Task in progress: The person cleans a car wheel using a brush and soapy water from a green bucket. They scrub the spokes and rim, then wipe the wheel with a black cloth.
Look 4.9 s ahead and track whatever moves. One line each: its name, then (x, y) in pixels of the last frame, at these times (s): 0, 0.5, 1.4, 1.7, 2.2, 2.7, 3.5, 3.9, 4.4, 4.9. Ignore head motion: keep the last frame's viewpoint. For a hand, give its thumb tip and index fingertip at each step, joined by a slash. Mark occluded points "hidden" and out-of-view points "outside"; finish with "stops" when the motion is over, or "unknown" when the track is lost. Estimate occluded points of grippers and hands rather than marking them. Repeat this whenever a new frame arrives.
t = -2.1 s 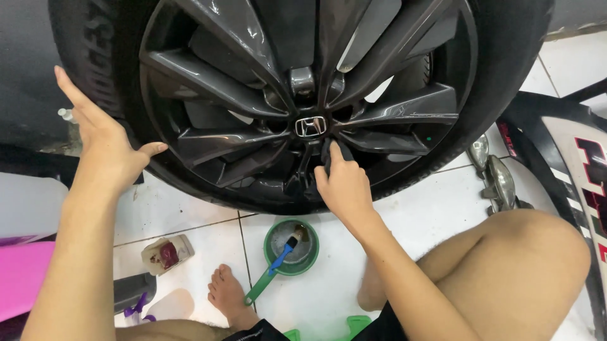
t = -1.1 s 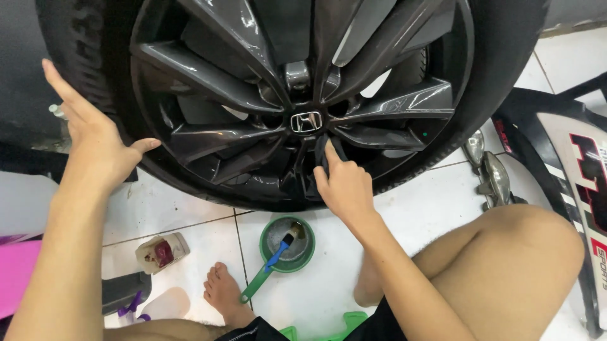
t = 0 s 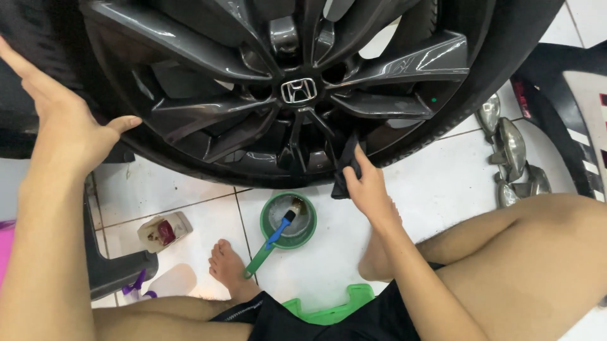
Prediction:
black cloth: (346, 166) (340, 162) (380, 151) (363, 155) (372, 153) (359, 139) (380, 138) (372, 139) (356, 140) (406, 127)
left hand: (139, 115)/outside (129, 112)/(70, 106) (129, 112)/(79, 126) (127, 112)/(75, 124) (131, 115)/(83, 136) (127, 112)/(78, 123) stops
right hand: (350, 168)/(350, 137) (343, 172)/(344, 138) (371, 167)/(383, 137) (356, 169)/(366, 137) (371, 164)/(390, 137) (359, 145)/(377, 119) (376, 142)/(397, 123) (369, 146)/(389, 125) (355, 149)/(373, 125) (396, 141)/(420, 109)

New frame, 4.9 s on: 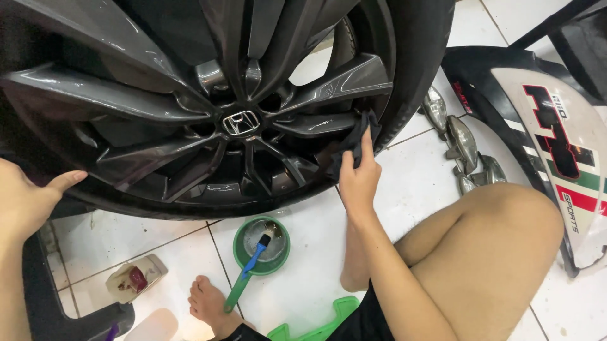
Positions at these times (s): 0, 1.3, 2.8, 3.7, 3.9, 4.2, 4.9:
black cloth: (355, 142) (339, 142) (286, 173) (284, 168) (268, 183) (279, 166) (276, 152)
left hand: (81, 170)/(25, 192) (74, 174)/outside (46, 160)/outside (48, 159)/outside (46, 158)/outside (46, 158)/outside (45, 159)/outside
right hand: (347, 157)/(364, 124) (330, 155)/(342, 114) (286, 185)/(285, 150) (283, 183)/(275, 147) (273, 196)/(269, 158) (281, 177)/(283, 148) (277, 167)/(273, 140)

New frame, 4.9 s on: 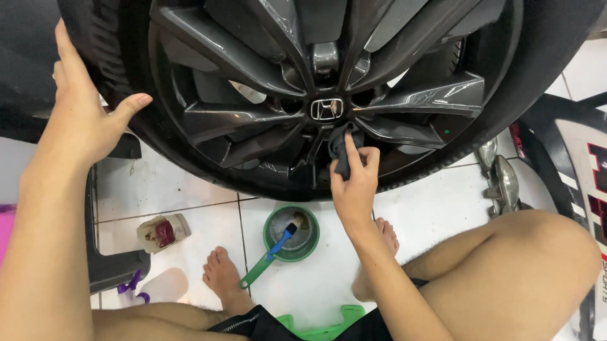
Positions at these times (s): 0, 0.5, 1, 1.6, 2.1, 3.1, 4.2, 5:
black cloth: (343, 147) (327, 149) (320, 152) (313, 173) (312, 175) (313, 195) (297, 197) (315, 179)
left hand: (145, 99)/(56, 20) (145, 98)/(56, 23) (146, 96)/(57, 21) (146, 96)/(56, 17) (145, 96)/(59, 19) (144, 98)/(79, 38) (142, 94)/(95, 55) (144, 95)/(117, 71)
right hand: (339, 161)/(345, 135) (319, 165)/(320, 140) (312, 173)/(313, 141) (310, 184)/(317, 154) (307, 184)/(318, 152) (307, 200)/(308, 183) (295, 216)/(299, 180) (332, 192)/(301, 174)

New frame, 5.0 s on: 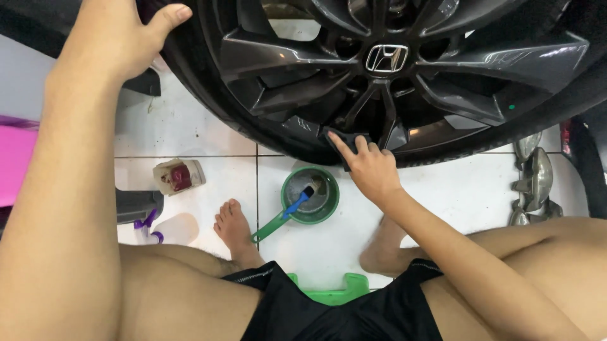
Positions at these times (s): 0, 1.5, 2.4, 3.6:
black cloth: (343, 145) (340, 132) (289, 151) (276, 153)
right hand: (359, 161)/(330, 138) (335, 159)/(341, 110) (283, 164)/(301, 122) (273, 160)/(293, 119)

